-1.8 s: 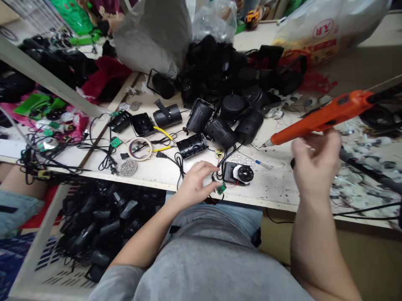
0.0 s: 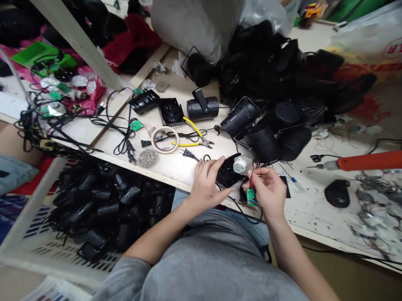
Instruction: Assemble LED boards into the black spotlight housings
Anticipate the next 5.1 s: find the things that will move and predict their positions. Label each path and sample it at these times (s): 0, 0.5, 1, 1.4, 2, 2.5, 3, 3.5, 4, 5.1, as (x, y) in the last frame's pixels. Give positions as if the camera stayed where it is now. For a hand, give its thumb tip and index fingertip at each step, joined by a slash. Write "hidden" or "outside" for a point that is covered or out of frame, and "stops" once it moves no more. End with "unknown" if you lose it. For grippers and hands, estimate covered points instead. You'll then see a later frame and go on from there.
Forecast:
LED module with wired green board: (242, 165) (239, 169) (241, 170) (240, 169) (241, 168) (240, 168) (238, 167) (237, 167) (233, 166) (234, 165)
black housing half-shell with bracket: (229, 171) (229, 174) (234, 175) (233, 174) (235, 173) (235, 173) (231, 170) (230, 169) (232, 162) (232, 162)
left hand: (235, 187)/(223, 157) (237, 187)/(228, 158) (242, 188)/(235, 160) (243, 186)/(233, 161) (250, 186)/(236, 159) (252, 188)/(234, 161) (244, 187)/(231, 154) (244, 188)/(233, 160) (232, 184)/(236, 155) (228, 178)/(230, 155)
right hand: (246, 170)/(253, 174) (243, 173)/(250, 175) (246, 174)/(252, 177) (245, 172)/(251, 175) (249, 171)/(250, 172) (247, 174)/(249, 171) (247, 169)/(246, 168) (249, 169)/(245, 172) (242, 168)/(237, 171) (250, 183)/(248, 179)

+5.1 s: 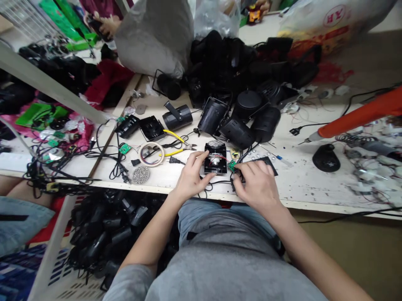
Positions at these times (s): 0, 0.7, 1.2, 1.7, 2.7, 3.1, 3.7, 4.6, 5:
LED module with wired green board: (215, 160) (214, 158) (214, 158) (212, 159) (211, 160) (208, 156) stops
black housing half-shell with bracket: (215, 158) (214, 156) (214, 157) (211, 158) (210, 157) stops
left hand: (215, 173)/(210, 152) (215, 172)/(213, 154) (214, 173)/(209, 162) (204, 173)/(212, 167) (208, 173)/(211, 168) (209, 169)/(210, 164) (212, 171)/(213, 168) (209, 170)/(210, 166) (203, 171)/(207, 167)
right hand: (235, 173)/(234, 169) (218, 167)/(213, 166) (232, 161)/(221, 160) (231, 160)/(230, 164) (227, 172)/(231, 164) (226, 165)/(223, 161) (225, 165)/(224, 167) (220, 170)/(217, 172) (218, 175)/(214, 171)

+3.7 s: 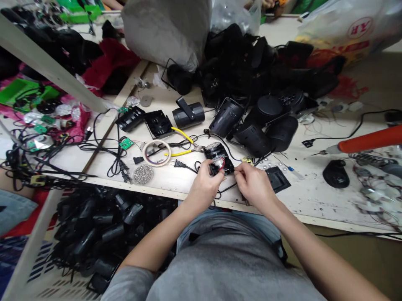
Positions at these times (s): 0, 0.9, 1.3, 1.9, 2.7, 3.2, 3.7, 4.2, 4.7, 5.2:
left hand: (222, 177)/(223, 173) (220, 175)/(219, 171) (213, 177)/(217, 172) (220, 181)/(217, 172) (219, 179)/(225, 173) (220, 179)/(227, 172) (220, 177)/(225, 171) (221, 181)/(230, 167) (211, 178)/(227, 171) (212, 180)/(225, 173)
right hand: (237, 172)/(235, 174) (232, 177)/(227, 178) (229, 182)/(224, 177) (226, 167)/(222, 169) (229, 172)/(228, 176) (233, 168)/(227, 169) (234, 169)/(229, 168) (233, 171)/(227, 170) (269, 150)/(265, 147) (278, 131)/(273, 135)

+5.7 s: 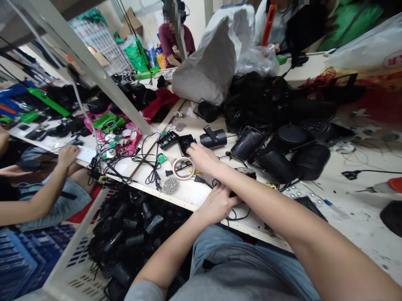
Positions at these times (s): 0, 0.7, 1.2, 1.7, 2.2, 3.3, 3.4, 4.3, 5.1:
black housing half-shell with bracket: (245, 177) (246, 186) hidden hidden hidden hidden hidden (247, 188) (238, 191)
black housing cover shell: (187, 144) (193, 125) (230, 168) (248, 192) (254, 197) (245, 187) (246, 185) (284, 184) (256, 186)
left hand: (233, 200)/(241, 199) (240, 206)/(247, 198) (219, 170)/(226, 168) (240, 196)/(240, 186) (253, 209)/(249, 191) (266, 199)/(245, 184) (272, 202)/(250, 186) (241, 212)/(241, 163) (236, 213)/(237, 163)
right hand: (193, 157)/(188, 156) (196, 133)/(201, 132) (236, 191)/(235, 189) (250, 229)/(257, 174) (253, 221)/(261, 185) (245, 199)/(249, 163) (245, 208)/(250, 161) (287, 208)/(281, 163) (258, 209)/(253, 172)

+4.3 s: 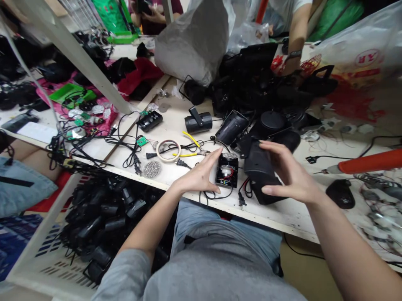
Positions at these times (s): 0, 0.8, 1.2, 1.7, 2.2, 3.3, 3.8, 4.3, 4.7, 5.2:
LED module with wired green board: (227, 171) (218, 172) hidden hidden hidden hidden hidden hidden hidden hidden
black housing half-shell with bracket: (227, 171) (218, 174) (214, 178) (214, 178) (214, 175) (207, 170) (215, 183) (224, 194) (224, 194) (226, 197)
black housing cover shell: (259, 166) (235, 168) (225, 175) (224, 175) (223, 172) (211, 164) (216, 174) (226, 181) (227, 180) (228, 184)
left hand: (220, 192)/(224, 147) (215, 194)/(220, 147) (213, 194)/(225, 152) (213, 193)/(225, 152) (228, 180)/(221, 148) (209, 167)/(206, 164) (218, 182)/(215, 167) (229, 201)/(217, 167) (231, 204)/(217, 165) (231, 211)/(220, 170)
right hand: (260, 186)/(260, 146) (235, 189)/(234, 155) (227, 192)/(220, 163) (226, 193)/(218, 164) (225, 194)/(217, 166) (207, 184)/(219, 162) (223, 177)/(228, 165) (244, 209)/(238, 213) (238, 204)/(247, 182) (221, 202)/(227, 168)

